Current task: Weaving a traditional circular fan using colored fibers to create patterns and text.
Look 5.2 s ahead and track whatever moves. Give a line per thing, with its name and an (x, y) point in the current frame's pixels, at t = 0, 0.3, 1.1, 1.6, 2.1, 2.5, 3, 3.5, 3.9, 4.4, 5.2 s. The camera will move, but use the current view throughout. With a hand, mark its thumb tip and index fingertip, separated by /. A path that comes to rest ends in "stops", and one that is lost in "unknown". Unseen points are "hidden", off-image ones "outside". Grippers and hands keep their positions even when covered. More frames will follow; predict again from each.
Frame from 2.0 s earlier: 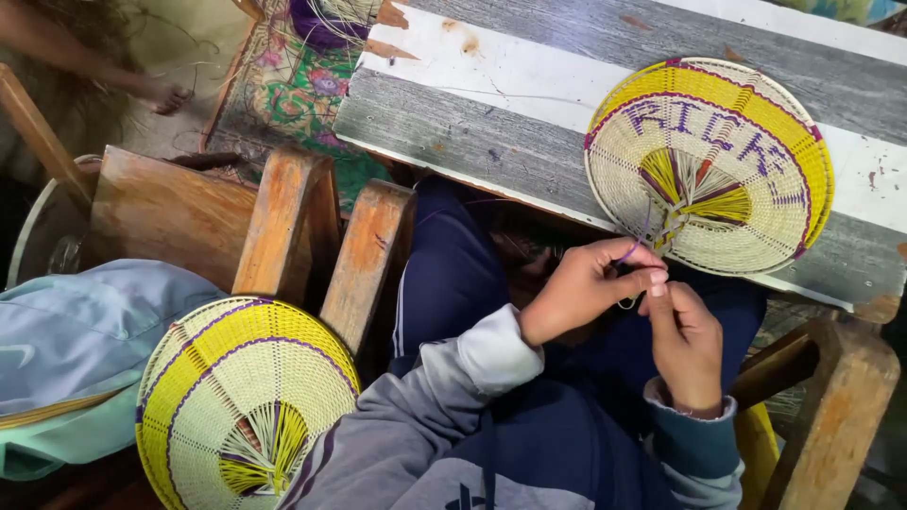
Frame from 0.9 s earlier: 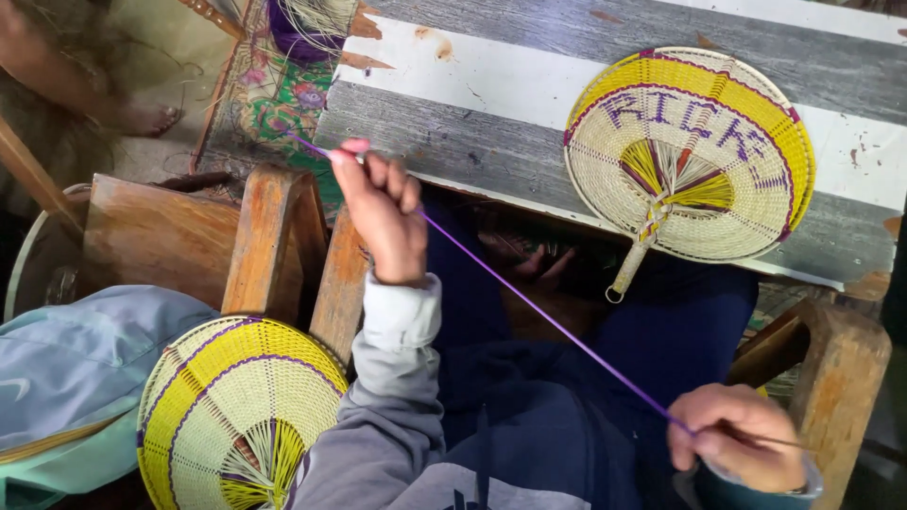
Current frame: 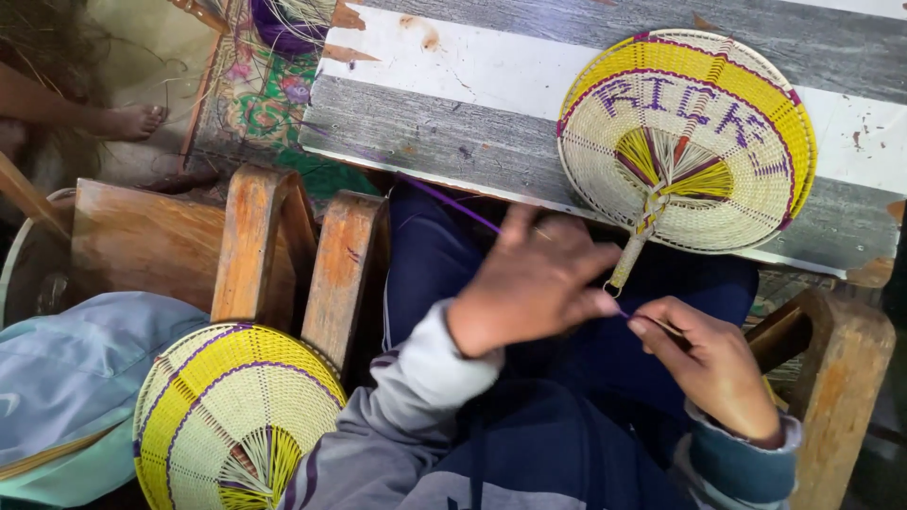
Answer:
round woven fan with purple lettering: (686, 142) (686, 142) (686, 142) (686, 142) (679, 124) (629, 128) (624, 118) (627, 126) stops
purple fiber strand: (489, 225) (476, 216) (497, 231) (484, 227) (430, 196) (420, 208) (436, 187) (416, 164) stops
thin wooden weaving needle: (672, 330) (676, 321) (693, 301) (707, 274) (672, 253) (703, 241) (655, 174) (644, 158) (636, 165) (631, 164) (615, 168)
left hand: (601, 293)/(599, 261) (565, 273)/(557, 268) (586, 259)/(584, 265) (580, 247)/(574, 252) (509, 191)/(507, 191) (509, 156)/(498, 163) (526, 139)/(514, 147) (517, 142)/(512, 144) stops
right hand: (640, 329)/(640, 329) (651, 326)/(654, 327) (656, 296)/(658, 294) (665, 267)/(677, 264) (666, 271)/(685, 255) (690, 245)/(704, 218) (596, 157)/(614, 169) (565, 154)/(593, 169) (563, 165)/(592, 174) (558, 167)/(584, 174) (548, 170)/(577, 178)

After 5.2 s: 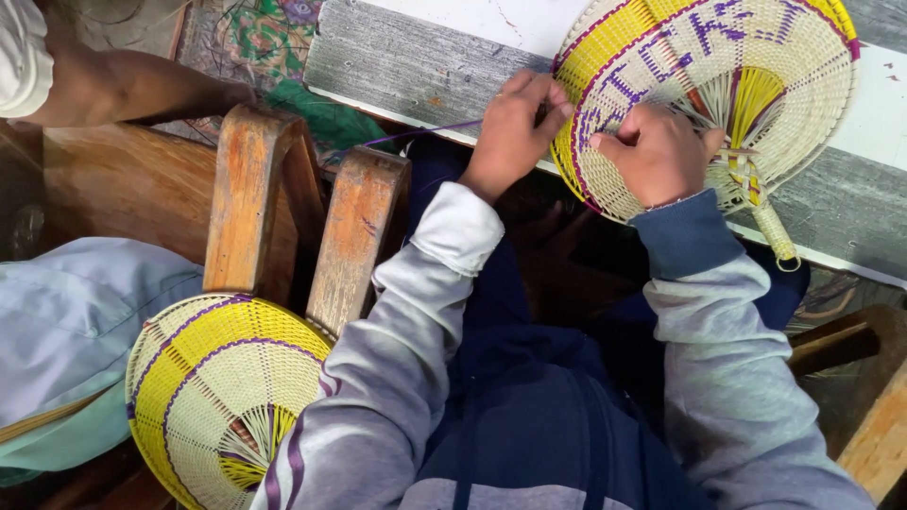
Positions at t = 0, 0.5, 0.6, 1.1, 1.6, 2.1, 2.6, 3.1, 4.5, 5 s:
purple fiber strand: (442, 127) (464, 151) (461, 145) (601, 114) (459, 164) (462, 156) (463, 156) (463, 154) stops
left hand: (567, 108)/(561, 109) (569, 110)/(558, 124) (567, 114)/(557, 119) (609, 110)/(601, 118) (571, 128)/(551, 136) (576, 124)/(553, 141) (578, 124)/(549, 140) (577, 126)/(548, 139) (569, 130)/(554, 112) (566, 133)/(555, 114)
right hand: (592, 138)/(625, 150) (591, 132)/(624, 145) (597, 134)/(628, 141) (617, 108)/(621, 111) (608, 141)/(627, 142) (601, 144)/(615, 144) (603, 144)/(617, 144) (604, 146)/(621, 144) (615, 144)/(630, 147) (615, 144)/(628, 148)

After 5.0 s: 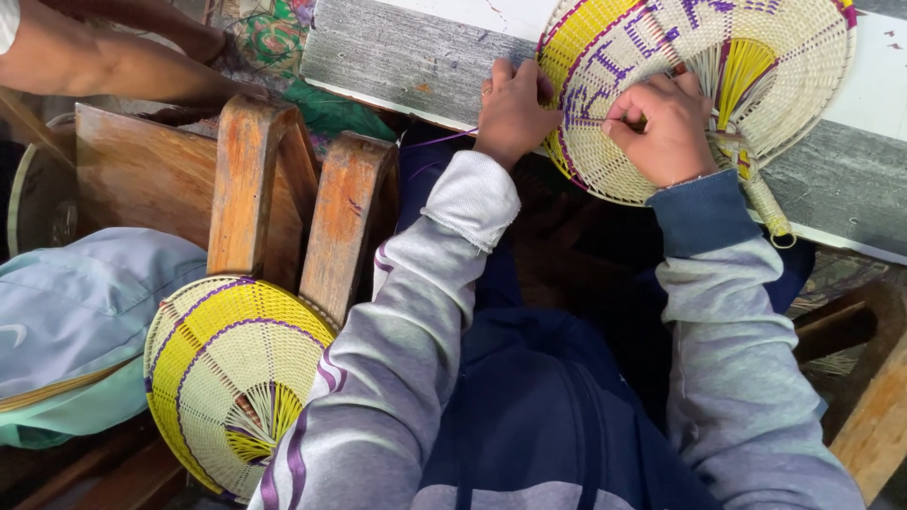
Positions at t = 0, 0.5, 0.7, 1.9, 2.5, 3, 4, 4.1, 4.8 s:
left hand: (555, 117)/(543, 97) (558, 118)/(544, 97) (556, 120)/(545, 98) (538, 113)/(539, 112) (541, 113)/(545, 117) (560, 118)/(543, 104) (571, 110)/(544, 83) (568, 111)/(542, 81) (554, 108)/(540, 90)

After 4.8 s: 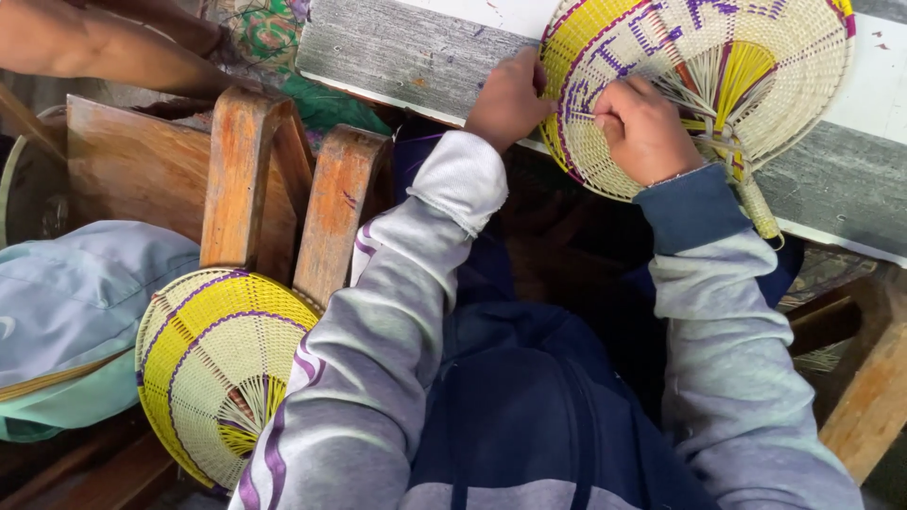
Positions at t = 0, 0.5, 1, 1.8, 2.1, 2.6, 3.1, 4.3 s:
purple fiber strand: (432, 136) (442, 126) (445, 123) (442, 125) (442, 124) (442, 125) (446, 121) (439, 127)
left hand: (553, 105)/(539, 87) (560, 110)/(543, 78) (566, 107)/(544, 71) (573, 113)/(546, 69) (574, 111)/(547, 69) (575, 113)/(544, 62) (582, 103)/(535, 39) (570, 94)/(540, 67)
right hand: (612, 118)/(608, 119) (631, 112)/(626, 113) (630, 113)/(628, 116) (618, 122)/(613, 118) (618, 121)/(611, 120) (616, 119)/(610, 120) (618, 117)/(609, 120) (613, 117)/(616, 119)

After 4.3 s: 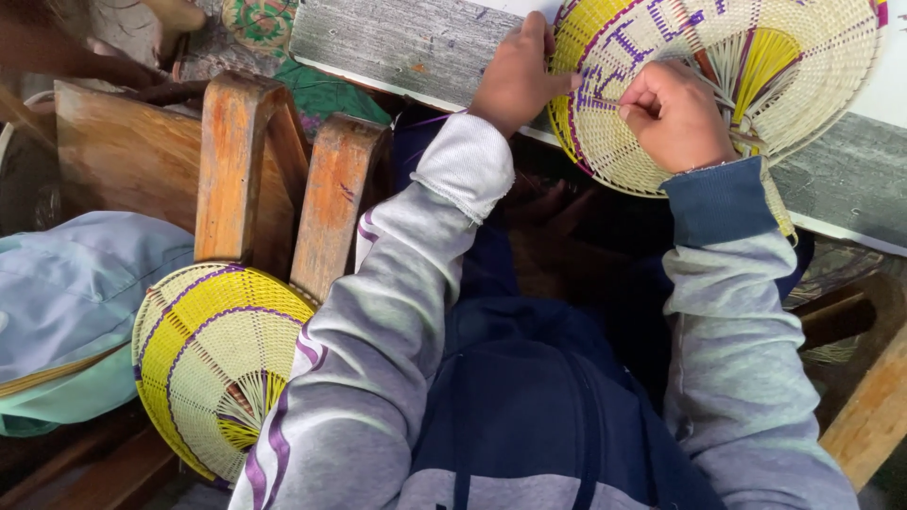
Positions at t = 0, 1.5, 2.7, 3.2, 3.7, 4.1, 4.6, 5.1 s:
thin wooden weaving needle: (675, 122) (678, 119) (689, 117) (697, 106) (698, 80) (693, 104) (674, 120) (675, 119)
left hand: (580, 82)/(549, 54) (582, 102)/(561, 54) (583, 97)/(560, 53) (587, 98)/(560, 51) (591, 96)/(558, 35) (597, 98)/(555, 25) (594, 82)/(558, 47) (559, 79)/(555, 70)
right hand: (625, 107)/(629, 109) (625, 108)/(628, 110) (640, 109)/(629, 106) (646, 117)/(626, 97) (613, 87)/(612, 85) (631, 97)/(621, 101) (624, 106)/(621, 107) (623, 105)/(622, 107)

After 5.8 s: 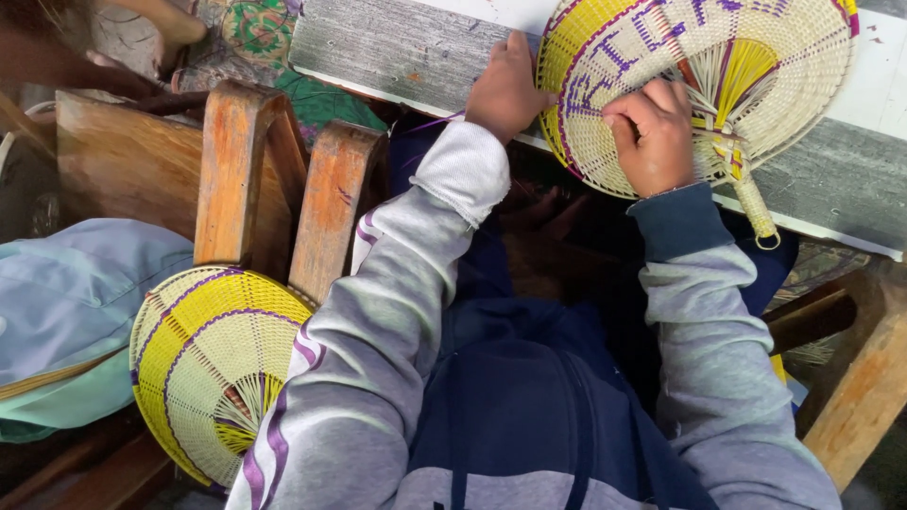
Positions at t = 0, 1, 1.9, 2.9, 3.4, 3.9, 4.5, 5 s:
right hand: (613, 111)/(609, 115) (618, 112)/(616, 117) (621, 114)/(620, 116) (618, 122)/(603, 117) (619, 132)/(604, 117) (617, 128)/(603, 111) (612, 119)/(591, 120) (612, 124)/(589, 118)

